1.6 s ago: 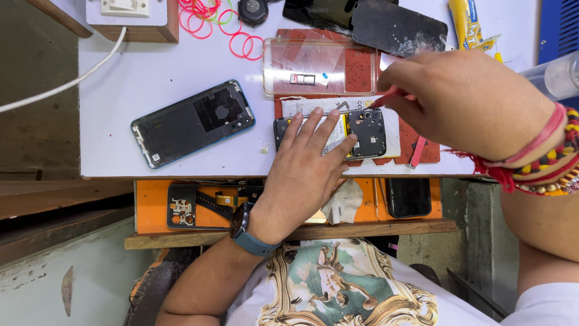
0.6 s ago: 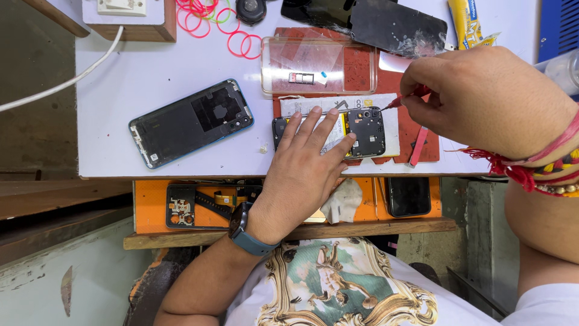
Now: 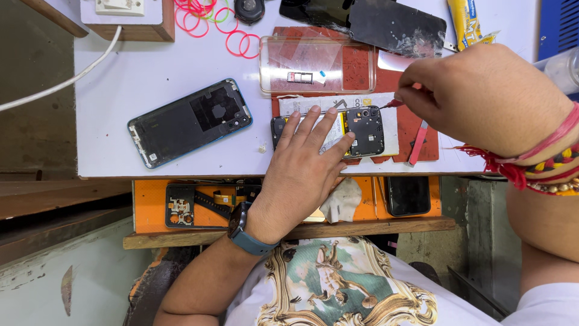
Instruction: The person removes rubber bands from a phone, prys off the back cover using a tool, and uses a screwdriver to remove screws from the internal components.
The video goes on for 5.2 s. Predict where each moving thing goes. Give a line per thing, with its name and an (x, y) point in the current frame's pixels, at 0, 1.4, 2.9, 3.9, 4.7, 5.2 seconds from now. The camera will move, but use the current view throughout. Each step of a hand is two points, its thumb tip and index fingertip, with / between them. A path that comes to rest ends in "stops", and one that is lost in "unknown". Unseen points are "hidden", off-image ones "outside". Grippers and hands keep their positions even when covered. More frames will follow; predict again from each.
red precision screwdriver: (405, 98) (407, 125) (411, 131) (411, 128) (414, 132) (395, 145)
right hand: (404, 100)/(416, 91) (404, 135)/(414, 125) (419, 142)/(421, 127) (411, 146)/(410, 115) (407, 144)/(412, 131) (385, 158)/(392, 140)

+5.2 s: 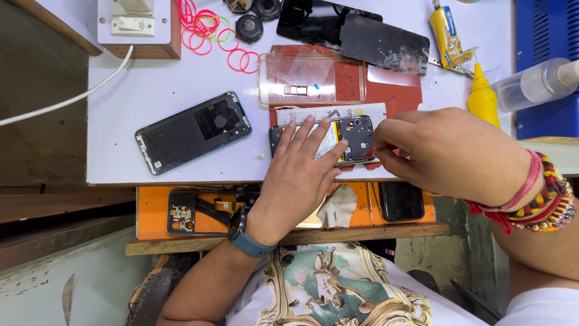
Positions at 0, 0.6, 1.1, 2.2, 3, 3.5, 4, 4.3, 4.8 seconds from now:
opened smartphone with exposed battery: (322, 143) (322, 143) (322, 143) (322, 143) (312, 145) (277, 106) (273, 81) (265, 74) (301, 141)
red precision screwdriver: (385, 150) (401, 146) (400, 148) (400, 149) (396, 98) (383, 72) (365, 40) (368, 34) (343, 92)
black plastic motherboard cover: (357, 139) (357, 139) (357, 139) (357, 139) (342, 131) (305, 75) (310, 86) (313, 92) (317, 102)
left hand: (338, 173)/(345, 143) (337, 173)/(345, 143) (337, 173)/(344, 143) (336, 174)/(342, 141) (318, 174)/(304, 121) (286, 108)/(289, 96) (269, 87)/(281, 69) (266, 77)/(269, 62) (306, 140)/(308, 126)
right hand: (377, 163)/(382, 146) (390, 158)/(403, 141) (390, 158)/(402, 142) (395, 159)/(399, 146) (395, 102)/(403, 95) (401, 76)/(388, 62) (377, 53)/(365, 35) (387, 49)/(368, 38) (335, 123)/(348, 95)

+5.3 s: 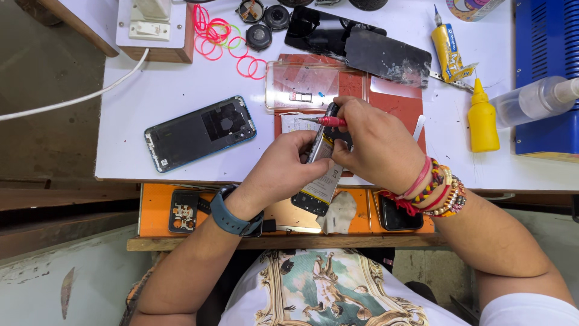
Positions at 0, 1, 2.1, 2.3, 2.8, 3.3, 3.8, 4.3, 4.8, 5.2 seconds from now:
red precision screwdriver: (334, 121) (360, 122) (377, 122) (387, 111) (336, 116) (328, 103) (363, 100) (395, 116) (402, 123) (391, 118)
black plastic motherboard cover: (338, 127) (344, 130) (345, 129) (345, 129) (342, 140) (342, 137) (340, 131) (342, 133) stops
left hand: (329, 164)/(331, 153) (331, 145)/(337, 137) (333, 145)/(339, 136) (332, 144)/(338, 139) (331, 145)/(334, 143) (329, 145)/(332, 145) (328, 145)/(333, 143) (328, 147)/(334, 144) stops
right hand: (338, 144)/(339, 109) (369, 118)/(380, 124) (363, 123)/(378, 116) (369, 110)/(385, 104) (339, 130)/(333, 112) (333, 111)/(329, 100) (368, 114)/(383, 107) (394, 116)/(401, 112) (394, 122)/(405, 115) (382, 117)/(393, 110)

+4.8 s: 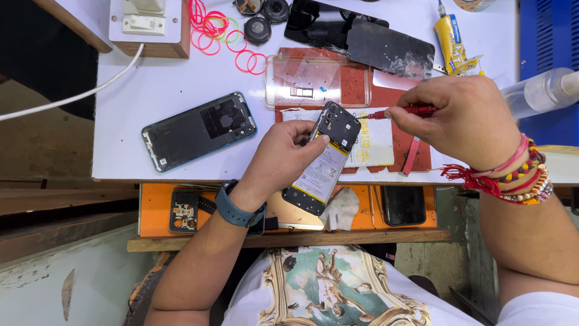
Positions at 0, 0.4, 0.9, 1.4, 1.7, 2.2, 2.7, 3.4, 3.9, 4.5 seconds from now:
opened smartphone with exposed battery: (322, 158) (323, 159) (323, 159) (323, 159) (324, 160) (323, 158) (306, 126) (278, 72) (310, 142) (318, 150)
red precision screwdriver: (402, 112) (391, 107) (389, 107) (381, 110) (381, 109) (380, 107) (387, 58) (336, 39) (345, 102) (370, 101)
black plastic motherboard cover: (340, 125) (342, 126) (341, 125) (342, 127) (341, 126) (341, 125) (323, 90) (324, 99) (325, 105) (352, 100)
left hand: (327, 140)/(332, 136) (328, 140)/(334, 137) (329, 141)/(334, 137) (329, 142)/(335, 137) (329, 142)/(335, 136) (328, 141)/(334, 136) (313, 119)/(317, 100) (284, 73)/(291, 47) (316, 133)/(322, 119) (322, 140)/(329, 126)
right hand: (394, 110)/(406, 104) (382, 106)/(392, 98) (378, 104)/(392, 99) (371, 118)/(380, 104) (375, 119)/(374, 103) (377, 122)/(376, 111) (393, 78)/(383, 46) (347, 54)/(335, 29) (331, 134)/(347, 102) (360, 121)/(373, 105)

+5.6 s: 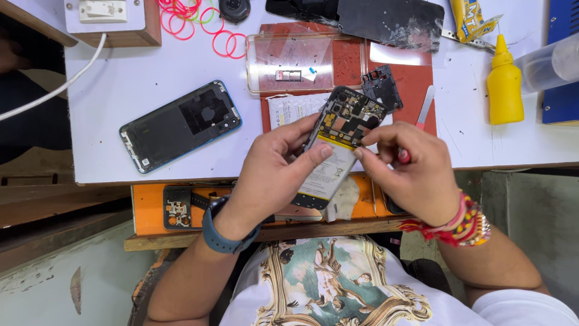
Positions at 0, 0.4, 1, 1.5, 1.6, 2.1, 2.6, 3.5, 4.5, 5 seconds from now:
opened smartphone with exposed battery: (337, 148) (343, 156) (345, 162) (346, 167) (348, 169) (346, 168) (349, 171) (363, 182) (360, 193) (367, 201)
red precision screwdriver: (402, 155) (407, 171) (405, 177) (397, 188) (399, 179) (400, 189) (401, 182) (423, 189) (419, 201) (404, 162)
left hand: (329, 150)/(330, 113) (337, 167)/(334, 129) (338, 174)/(335, 136) (344, 180)/(340, 140) (345, 182)/(340, 143) (340, 182)/(335, 144) (345, 191)/(339, 149) (356, 202)/(351, 166) (349, 207)/(341, 187) (345, 231)/(348, 191)
right hand: (363, 155)/(370, 142) (364, 157)/(369, 148) (360, 166)/(367, 157) (352, 170)/(357, 158) (352, 171)/(359, 163) (357, 169)/(365, 158) (361, 176)/(370, 167) (374, 187)/(371, 172) (374, 202)/(372, 187) (391, 171)/(369, 172)

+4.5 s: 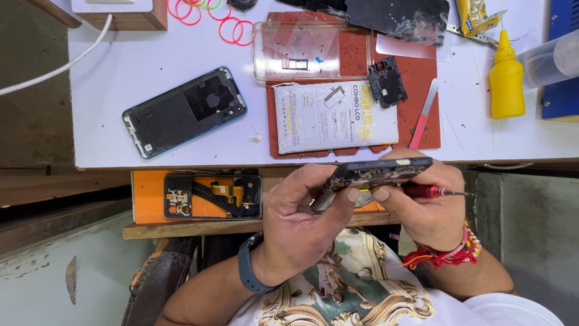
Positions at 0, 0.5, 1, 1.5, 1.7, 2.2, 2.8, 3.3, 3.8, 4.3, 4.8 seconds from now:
opened smartphone with exposed battery: (365, 182) (372, 190) (353, 213) (317, 184) (317, 193) (318, 195) (322, 198) (323, 201) (326, 207) (313, 216) (313, 221)
red precision screwdriver: (422, 191) (408, 153) (370, 175) (403, 191) (400, 195) (401, 189) (406, 187) (411, 186) (409, 190) (425, 242) (432, 216)
left hand: (355, 194)/(347, 175) (352, 217)/(355, 178) (337, 202)/(343, 129) (299, 167)/(312, 150) (293, 177)/(305, 160) (296, 175)/(302, 162) (301, 183)/(308, 168) (306, 192)/(313, 175) (303, 179)/(317, 169) (280, 161)/(302, 165) (272, 183)/(296, 181)
right hand: (378, 191)/(377, 177) (396, 162)/(373, 163) (353, 185)/(338, 183) (353, 184)/(345, 178) (351, 199)/(343, 190) (350, 207)/(342, 201) (353, 214)/(347, 209) (361, 219)/(352, 211) (358, 220)/(348, 211) (431, 214)/(402, 188) (420, 219)/(383, 206)

